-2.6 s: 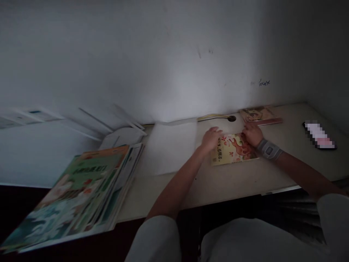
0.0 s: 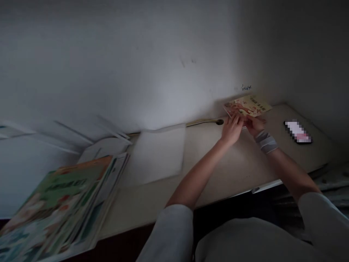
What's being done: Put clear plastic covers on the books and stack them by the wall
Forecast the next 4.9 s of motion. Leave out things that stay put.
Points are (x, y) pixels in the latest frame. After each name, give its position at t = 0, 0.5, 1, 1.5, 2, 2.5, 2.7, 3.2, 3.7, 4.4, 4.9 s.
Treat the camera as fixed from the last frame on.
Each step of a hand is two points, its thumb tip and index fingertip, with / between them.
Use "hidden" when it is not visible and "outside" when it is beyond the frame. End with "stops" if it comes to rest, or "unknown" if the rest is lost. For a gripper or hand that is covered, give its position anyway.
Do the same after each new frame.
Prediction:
yellow picture book: (247, 106) (246, 117) stops
clear plastic book cover: (157, 154) (157, 154) (157, 154) (157, 154) (157, 154) (159, 156) (162, 154) (182, 158) (196, 168) (223, 160) (229, 164)
left hand: (241, 126)/(244, 118) (234, 128)/(238, 124) (235, 129)/(238, 126) (235, 129)/(238, 126) (239, 132)/(239, 126) (183, 160)/(170, 153) (180, 166)/(173, 160) (164, 161)/(186, 153) (160, 167)/(163, 152) (212, 171)/(209, 157) unknown

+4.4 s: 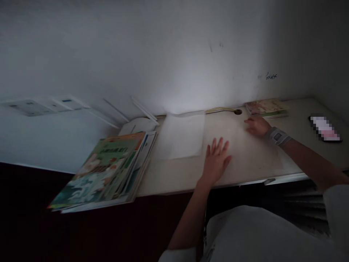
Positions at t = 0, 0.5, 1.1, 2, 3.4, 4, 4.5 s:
green picture book: (99, 169) (99, 169) (99, 169) (134, 147) (234, 141) (239, 148) (238, 147)
right hand: (246, 130)/(244, 123) (261, 164)/(258, 148) (273, 156)/(272, 141) (254, 160)/(250, 149) (246, 144)/(237, 140) (265, 147)/(260, 137) (264, 147)/(259, 137)

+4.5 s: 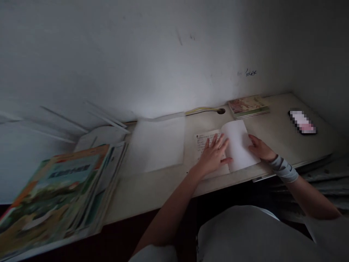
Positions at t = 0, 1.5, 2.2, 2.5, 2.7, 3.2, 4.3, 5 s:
green picture book: (224, 148) (214, 157) (213, 160) (212, 160) (214, 160) (216, 155) stops
left hand: (232, 159)/(228, 141) (240, 163)/(240, 149) (238, 166)/(238, 153) (238, 166)/(238, 153) (240, 166)/(240, 153) (242, 154)/(241, 142) (252, 161)/(245, 146) (249, 155)/(246, 144)
right hand: (250, 146)/(245, 136) (246, 153)/(248, 141) (245, 152)/(246, 143) (249, 149)/(246, 144) (250, 149)/(245, 144) (249, 165)/(248, 157) (256, 172)/(252, 160) (253, 174)/(250, 163)

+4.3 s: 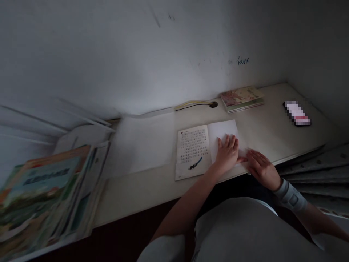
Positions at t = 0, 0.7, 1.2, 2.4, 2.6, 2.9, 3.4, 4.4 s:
clear plastic book cover: (215, 148) (215, 148) (215, 148) (225, 144) (221, 146) (208, 150) (207, 146) (208, 139)
green picture book: (209, 149) (210, 151) (211, 151) (223, 153) (221, 154) (216, 158) (218, 156) (217, 148)
left hand: (245, 156)/(238, 140) (243, 150)/(239, 139) (244, 149)/(239, 138) (215, 117)/(213, 120) (204, 121)/(203, 124) (197, 131)/(196, 129) (194, 133)/(194, 135) (196, 138)/(195, 137)
right hand: (249, 167)/(245, 156) (246, 169)/(244, 158) (246, 168)/(245, 156) (251, 137)/(249, 136) (243, 130)/(245, 135) (232, 131)/(237, 134) (234, 121)/(244, 131) (231, 129)/(237, 132)

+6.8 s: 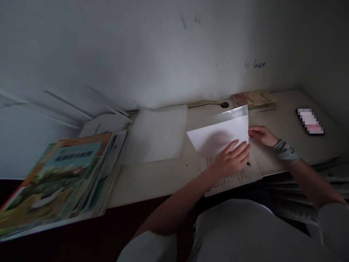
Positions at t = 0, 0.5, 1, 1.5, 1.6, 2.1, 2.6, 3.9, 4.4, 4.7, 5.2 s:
clear plastic book cover: (225, 143) (224, 145) (230, 151) (228, 148) (228, 146) (228, 146) (228, 144) (228, 153) (224, 138) (228, 137) (234, 146)
green picture book: (225, 154) (224, 155) (230, 157) (229, 151) (229, 149) (229, 149) (229, 147) (228, 154) (224, 138) (233, 141) (238, 147)
left hand: (244, 158)/(249, 157) (250, 147)/(249, 147) (221, 149)/(221, 145) (206, 143)/(204, 146) (207, 141)/(204, 146) (204, 135)/(200, 145) (208, 141)/(206, 144) (207, 146)/(207, 144) (211, 135)/(204, 135) (195, 144)/(188, 132) (221, 161)/(225, 153)
right hand: (249, 133)/(248, 137) (250, 138)/(247, 141) (252, 147)/(244, 141) (244, 137)/(245, 142) (246, 136)/(246, 140) (244, 136)/(245, 139) (242, 134)/(241, 134) (254, 148)/(253, 135) (236, 130)/(236, 129) (244, 145)/(239, 146) (253, 152)/(245, 150)

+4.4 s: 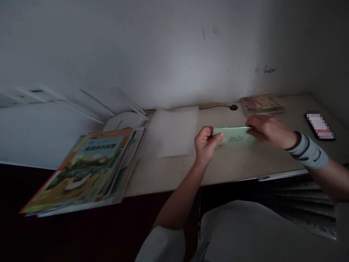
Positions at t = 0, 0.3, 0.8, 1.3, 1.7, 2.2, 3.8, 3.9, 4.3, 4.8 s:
clear plastic book cover: (234, 137) (237, 137) (242, 147) (238, 151) (239, 156) (243, 166) (240, 137) stops
green picture book: (234, 137) (242, 141) (245, 147) (241, 149) (241, 152) (243, 161) (240, 146) stops
left hand: (223, 133)/(216, 134) (208, 141)/(202, 130) (229, 160)/(232, 152) (231, 179)/(237, 162) (223, 166)/(225, 152) (227, 187)/(230, 176) (221, 127)/(219, 131) (221, 127)/(217, 132) (219, 124)/(217, 130) (216, 121)/(216, 126)
right hand: (246, 130)/(246, 129) (252, 145)/(247, 146) (261, 153)/(253, 151) (250, 158)/(243, 145) (252, 151)/(243, 151) (263, 182)/(254, 176) (253, 109)/(256, 107) (256, 116)/(256, 122) (257, 125)/(263, 118) (258, 122)/(265, 132)

